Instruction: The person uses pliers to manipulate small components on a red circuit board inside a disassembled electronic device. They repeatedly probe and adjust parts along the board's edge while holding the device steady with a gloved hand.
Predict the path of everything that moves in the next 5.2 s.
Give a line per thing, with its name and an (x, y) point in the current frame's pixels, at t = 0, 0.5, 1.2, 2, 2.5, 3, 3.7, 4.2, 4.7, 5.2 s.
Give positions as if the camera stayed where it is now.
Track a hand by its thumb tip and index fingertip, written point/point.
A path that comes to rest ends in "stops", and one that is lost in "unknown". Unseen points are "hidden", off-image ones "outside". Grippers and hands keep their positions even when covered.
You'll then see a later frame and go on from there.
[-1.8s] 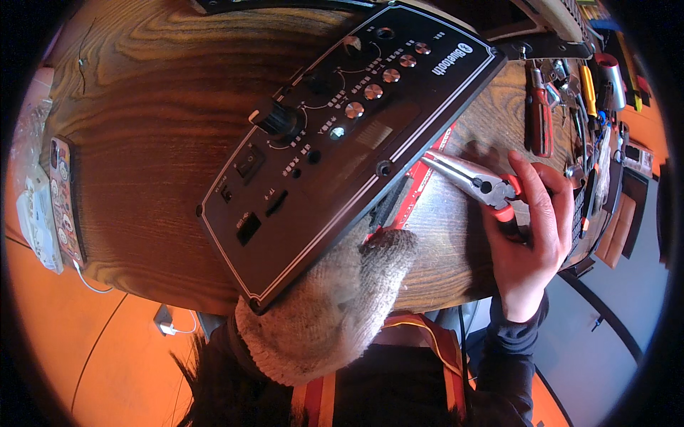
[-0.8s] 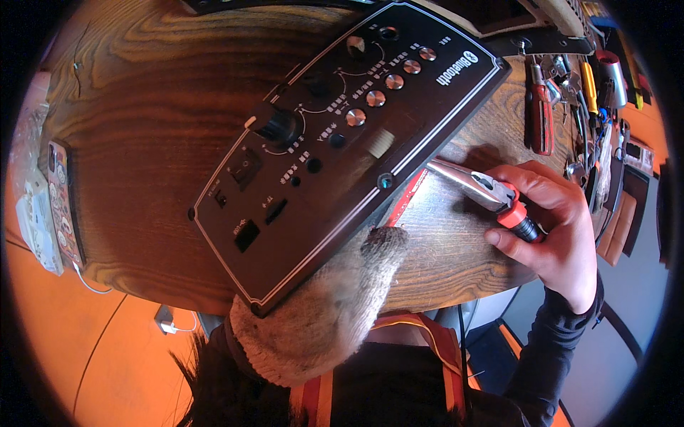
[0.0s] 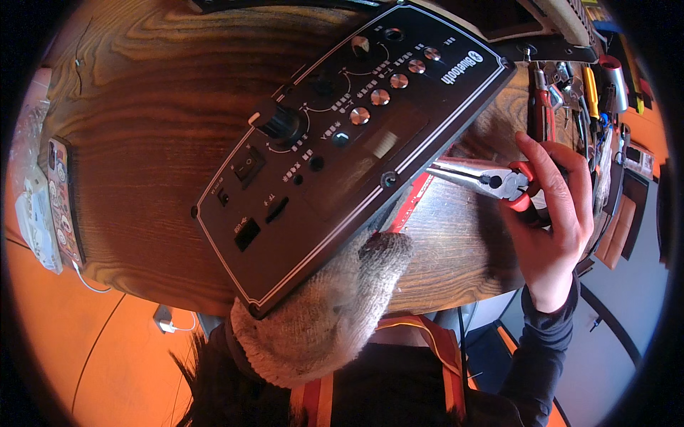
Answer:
red-handled needle-nose pliers: (503, 184) (511, 186) (488, 257) (558, 239) (581, 249) (559, 254) (524, 205) (525, 203) (509, 190) (511, 209)
red circuit board: (415, 196) (417, 192) (454, 202) (448, 197) (437, 199) (435, 213) (435, 212) (433, 209) (430, 215) (439, 221)
black control panel with knobs: (342, 151) (341, 149) (349, 131) (354, 134) (351, 138) (352, 138) (350, 141) (349, 142) (349, 144) (353, 147)
left hand: (400, 243)/(358, 196) (372, 241)/(329, 199) (407, 303)/(400, 242) (416, 275)/(391, 210) (397, 261)/(381, 219) (384, 284)/(363, 224) (393, 284)/(371, 231) (395, 287)/(379, 229) (393, 288)/(380, 233) (381, 299)/(372, 238)
right hand: (513, 195)/(521, 138) (540, 184)/(548, 148) (478, 290)/(486, 271) (507, 248)/(510, 213) (523, 248)/(550, 225) (497, 248)/(518, 210) (549, 191)/(558, 148) (544, 182)/(553, 150) (541, 184)/(531, 143) (525, 197)/(532, 165)

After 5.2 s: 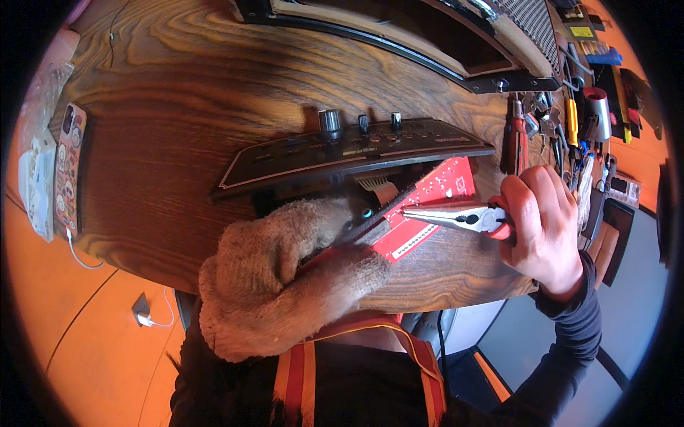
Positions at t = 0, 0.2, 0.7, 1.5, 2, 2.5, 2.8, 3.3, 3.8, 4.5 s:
red-handled needle-nose pliers: (483, 220) (477, 229) (453, 257) (452, 287) (460, 288) (458, 291) (468, 280) (447, 278) (466, 273) (454, 267)
red circuit board: (415, 219) (415, 212) (417, 215) (422, 198) (419, 201) (422, 202) (424, 206) (418, 195) (421, 199) (433, 212)
black control panel with knobs: (348, 153) (348, 152) (355, 154) (346, 140) (343, 139) (346, 144) (349, 145) (345, 141) (347, 140) (355, 144)
left hand: (363, 283)/(357, 230) (360, 288)/(351, 231) (377, 267)/(372, 235) (377, 255)/(372, 209) (375, 257)/(370, 211) (372, 252)/(357, 207) (368, 252)/(354, 211) (372, 250)/(356, 203) (366, 249)/(358, 206) (360, 257)/(354, 211)
right hand: (497, 211)/(502, 180) (489, 237)/(494, 200) (457, 289)/(449, 250) (459, 371)/(426, 332) (461, 364)/(423, 319) (470, 367)/(430, 333) (490, 351)/(451, 327) (444, 350)/(423, 314) (486, 349)/(447, 319) (453, 303)/(449, 276)

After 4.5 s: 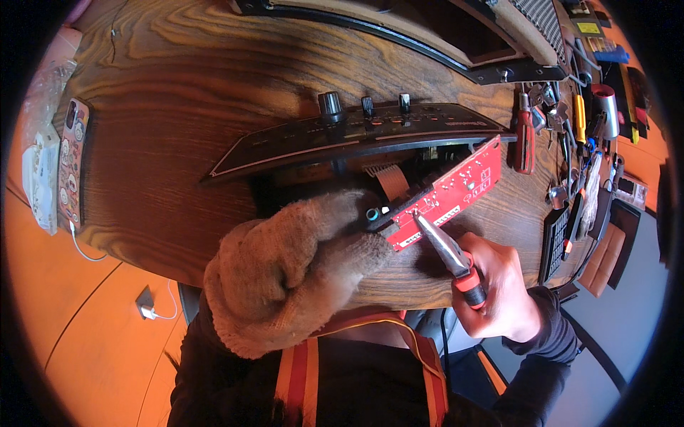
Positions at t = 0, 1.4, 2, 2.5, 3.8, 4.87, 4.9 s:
red-handled needle-nose pliers: (458, 263) (467, 281) (468, 284) (479, 294) (472, 281) (481, 283) (481, 283)
red circuit board: (436, 204) (429, 196) (431, 195) (440, 204) (426, 194) (431, 195) (431, 195)
black control panel with knobs: (356, 133) (347, 131) (346, 129) (355, 130) (339, 133) (348, 135) (348, 136)
left hand: (360, 249)/(355, 202) (377, 249)/(366, 205) (369, 259)/(356, 203) (373, 263)/(364, 209) (372, 248)/(366, 198) stops
right hand: (457, 300)/(453, 272) (476, 351)/(445, 314) (487, 361)/(449, 341) (494, 367)/(464, 351) (476, 348)/(457, 300) (483, 357)/(470, 318) (486, 356)/(471, 318)

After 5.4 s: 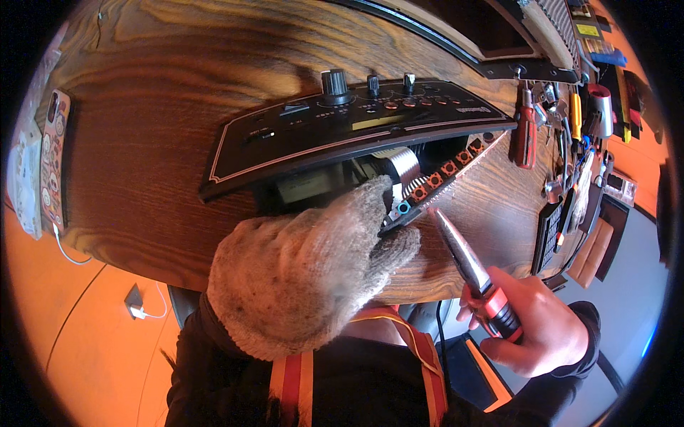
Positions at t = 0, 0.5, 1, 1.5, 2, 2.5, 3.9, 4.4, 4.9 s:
red-handled needle-nose pliers: (479, 281) (482, 278) (494, 275) (479, 258) (474, 223) (503, 283) (482, 271) (479, 290) (476, 286)
red circuit board: (437, 187) (436, 188) (438, 193) (455, 192) (449, 182) (445, 183) (437, 186) (446, 200) (442, 193)
black control panel with knobs: (355, 124) (355, 125) (351, 120) (355, 121) (349, 120) (348, 109) (345, 119) (355, 124) (352, 124)
left hand: (383, 245)/(376, 194) (383, 239)/(375, 197) (375, 249)/(370, 201) (356, 251)/(345, 209) (361, 256)/(348, 208) (388, 246)/(375, 203) (399, 245)/(376, 206) (398, 255)/(388, 203) (392, 257)/(392, 201)
right hand: (487, 347)/(474, 306) (479, 345)/(468, 307) (498, 346)/(478, 315) (481, 302)/(479, 282) (470, 254)/(474, 224) (478, 354)/(468, 325) (487, 348)/(475, 324) (488, 367)/(452, 342) (485, 349)/(461, 315)

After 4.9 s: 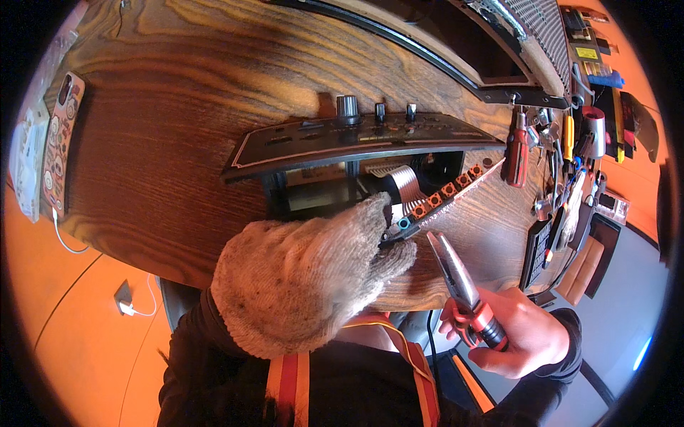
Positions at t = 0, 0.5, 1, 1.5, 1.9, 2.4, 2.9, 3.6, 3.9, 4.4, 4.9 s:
red-handled needle-nose pliers: (466, 296) (470, 282) (475, 292) (466, 298) (474, 280) (467, 271) (464, 231) (485, 296) (473, 304) (464, 288) (473, 302)
red circuit board: (438, 206) (436, 205) (445, 215) (440, 210) (436, 207) (442, 213) (435, 204) (444, 209) (436, 204) (434, 205) (446, 218)
black control panel with knobs: (360, 139) (360, 138) (367, 144) (365, 141) (359, 139) (365, 144) (360, 140) (363, 135) (351, 128) (353, 133) (365, 141)
left hand: (390, 263)/(392, 211) (389, 263)/(379, 223) (391, 265)/(385, 222) (391, 268)/(391, 219) (383, 257)/(375, 216) (365, 263)/(360, 220) (365, 259)/(363, 217) (375, 260)/(363, 219) (375, 251)/(364, 216) (385, 256)/(376, 213) (380, 271)/(376, 226)
right hand: (474, 355)/(452, 322) (474, 349)/(458, 315) (514, 351)/(473, 360) (472, 371)/(442, 346) (486, 351)/(465, 326) (468, 310)/(470, 288) (468, 247)/(478, 224) (465, 375)/(458, 346) (476, 363)/(459, 331) (474, 352)/(457, 315) (490, 374)/(459, 354)

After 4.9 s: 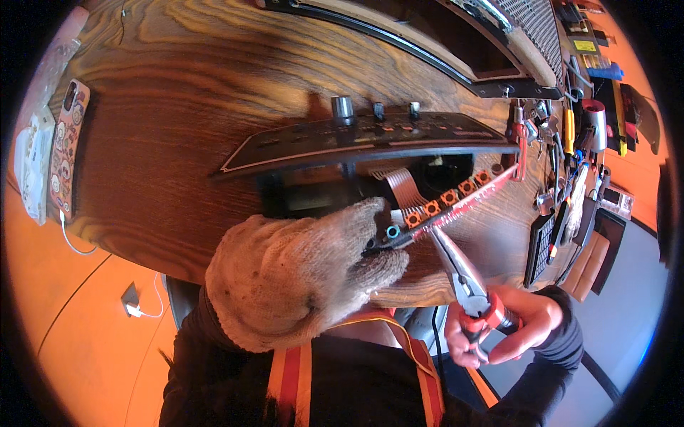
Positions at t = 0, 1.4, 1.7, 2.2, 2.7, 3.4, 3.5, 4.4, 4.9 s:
red-handled needle-nose pliers: (473, 297) (479, 250) (500, 249) (521, 237) (517, 221) (512, 228) (508, 227) (494, 229) (507, 222)
red circuit board: (442, 211) (439, 211) (434, 226) (439, 216) stops
left hand: (379, 265)/(374, 221) (374, 258)/(363, 215) (363, 252)/(349, 214) (374, 250)/(368, 224) (383, 252)/(372, 220) (379, 247)/(367, 219) (383, 245)/(370, 217) (369, 257)/(360, 214) (379, 244)/(365, 209)
right hand: (491, 369)/(461, 349) (490, 271)/(496, 246) (501, 238)/(527, 210) (547, 227)/(556, 200) (555, 208)/(566, 180) (526, 225)/(539, 189) (525, 222)/(540, 186) (516, 252)/(512, 223) (521, 217)/(538, 186)

